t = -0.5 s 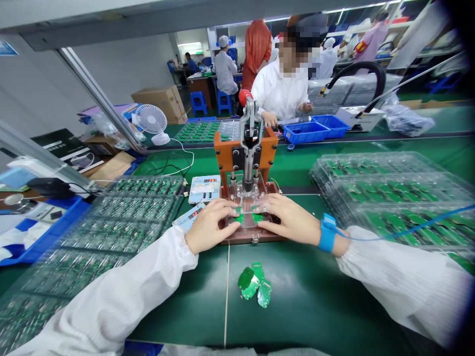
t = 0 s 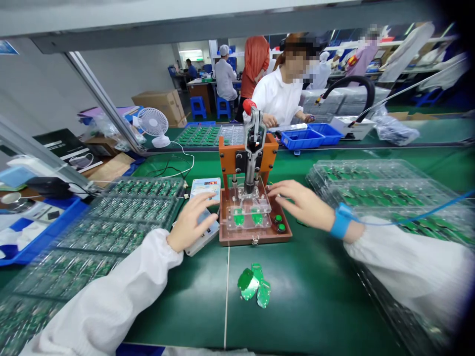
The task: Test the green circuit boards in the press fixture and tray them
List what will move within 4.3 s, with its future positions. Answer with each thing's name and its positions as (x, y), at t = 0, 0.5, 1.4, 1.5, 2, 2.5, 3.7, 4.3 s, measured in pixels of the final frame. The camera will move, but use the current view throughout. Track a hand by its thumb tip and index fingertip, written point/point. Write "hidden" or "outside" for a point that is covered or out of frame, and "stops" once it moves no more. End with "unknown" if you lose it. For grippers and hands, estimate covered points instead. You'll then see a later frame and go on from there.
red-handled press lever: (249, 107) (248, 103) (252, 173) (252, 174) (255, 178) stops
left hand: (215, 214)/(219, 203) (176, 194)/(178, 194) (178, 196)/(181, 196) (178, 196)/(181, 196) (193, 203)/(194, 195) (209, 230)/(211, 198) (202, 233)/(205, 199) (198, 201)/(195, 193)
right hand: (276, 197)/(268, 196) (244, 74)/(236, 99) (260, 200)/(247, 185) (258, 200)/(247, 188) (253, 202)/(252, 185) (254, 206)/(257, 185) (253, 208)/(254, 185) (254, 206)/(253, 186)

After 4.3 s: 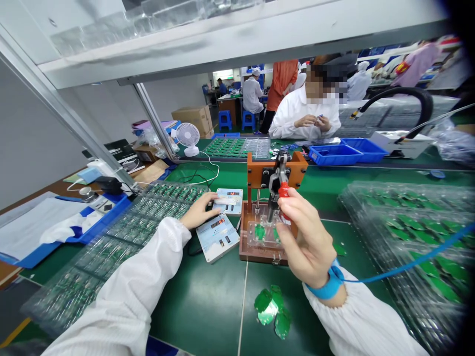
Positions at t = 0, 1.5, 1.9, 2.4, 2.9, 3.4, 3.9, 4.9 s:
red-handled press lever: (284, 196) (287, 200) (287, 200) (286, 201) (287, 200) (286, 201) (287, 201) (281, 129)
left hand: (221, 210)/(218, 201) (208, 200)/(199, 206) (208, 200)/(199, 206) (209, 201)/(199, 207) (209, 202)/(199, 207) (209, 201)/(199, 207) (210, 201)/(200, 207) (222, 205)/(223, 204)
right hand: (279, 224)/(283, 206) (282, 219)/(283, 202) (275, 225)/(283, 204) (282, 220)/(282, 204) (282, 220)/(282, 203) (281, 219)/(283, 203) (282, 217)/(283, 202) (311, 176)/(309, 176)

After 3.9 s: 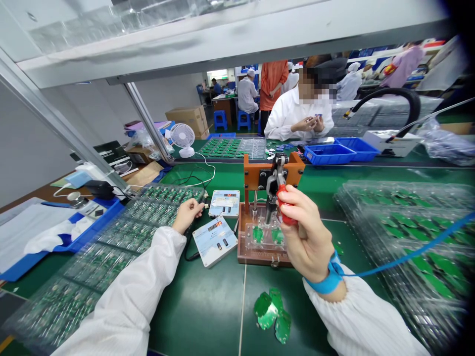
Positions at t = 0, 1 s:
red-handled press lever: (285, 204) (277, 130)
left hand: (206, 204)/(196, 210) (219, 208)/(220, 207)
right hand: (281, 222)/(281, 207) (307, 177)/(305, 178)

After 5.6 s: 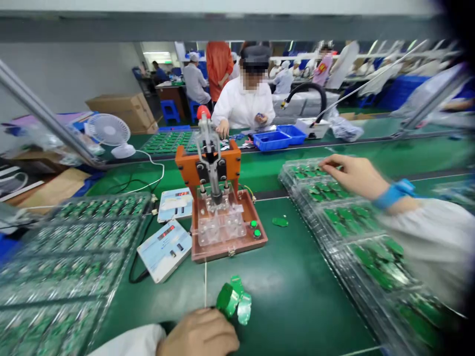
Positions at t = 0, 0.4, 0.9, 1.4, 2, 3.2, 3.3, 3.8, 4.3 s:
green circuit board: (225, 296) (223, 297) (223, 301) (216, 290) (201, 252) (206, 234) (207, 235) (201, 237) (201, 237)
green circuit board: (232, 305) (232, 305) (232, 305) (226, 313) (220, 321) (225, 231) (226, 231) (222, 234) (217, 236)
left hand: (227, 341)/(238, 344) (220, 311)/(227, 300) (222, 313)/(228, 300) (215, 302)/(220, 289) (202, 260)/(207, 251) (213, 246)/(215, 231) (213, 246)/(215, 231) (166, 231)/(173, 217) (127, 215)/(133, 212)
right hand: (322, 169)/(319, 169) (250, 298)/(244, 295) (237, 316)/(235, 293) (226, 332)/(232, 301) (225, 342)/(220, 325) (232, 235)/(228, 224) (232, 235)/(228, 225) (234, 235)/(230, 229) (252, 185)/(247, 186)

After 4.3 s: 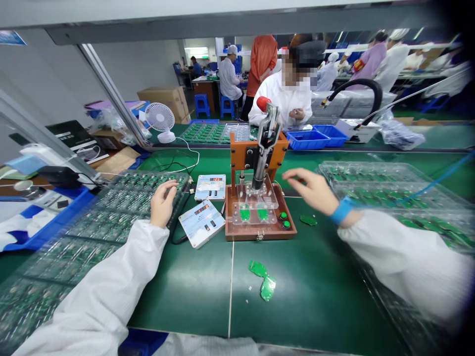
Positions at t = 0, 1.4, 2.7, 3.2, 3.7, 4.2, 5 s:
red-handled press lever: (263, 104) (283, 165) (269, 173) stops
left hand: (175, 188)/(178, 186) (180, 190)/(183, 190) (213, 225)/(215, 194) (209, 225)/(211, 193) (207, 228)/(209, 194) (207, 230)/(212, 196) (186, 189)/(176, 194)
right hand: (289, 177)/(283, 177) (285, 179)/(269, 160) (266, 202)/(269, 176) (264, 203)/(268, 177) (265, 204)/(268, 178) (264, 204)/(267, 178) (265, 204)/(271, 173)

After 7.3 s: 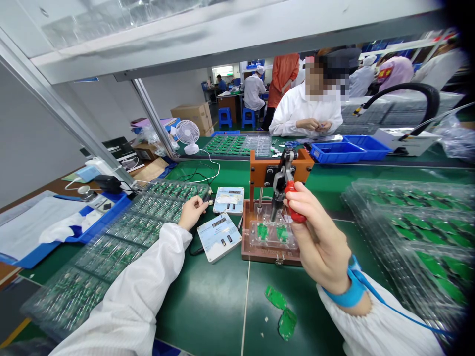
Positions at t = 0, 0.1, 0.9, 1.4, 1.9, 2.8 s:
red-handled press lever: (295, 202) (295, 202) (295, 202) (317, 185) (283, 124) (266, 127)
green circuit board: (282, 233) (282, 233) (282, 233) (282, 233) (282, 233) (296, 232)
left hand: (209, 203)/(200, 208) (209, 203)/(200, 208) (209, 203)/(200, 208) (209, 203)/(200, 208) (209, 203)/(200, 208) (258, 229)/(252, 221)

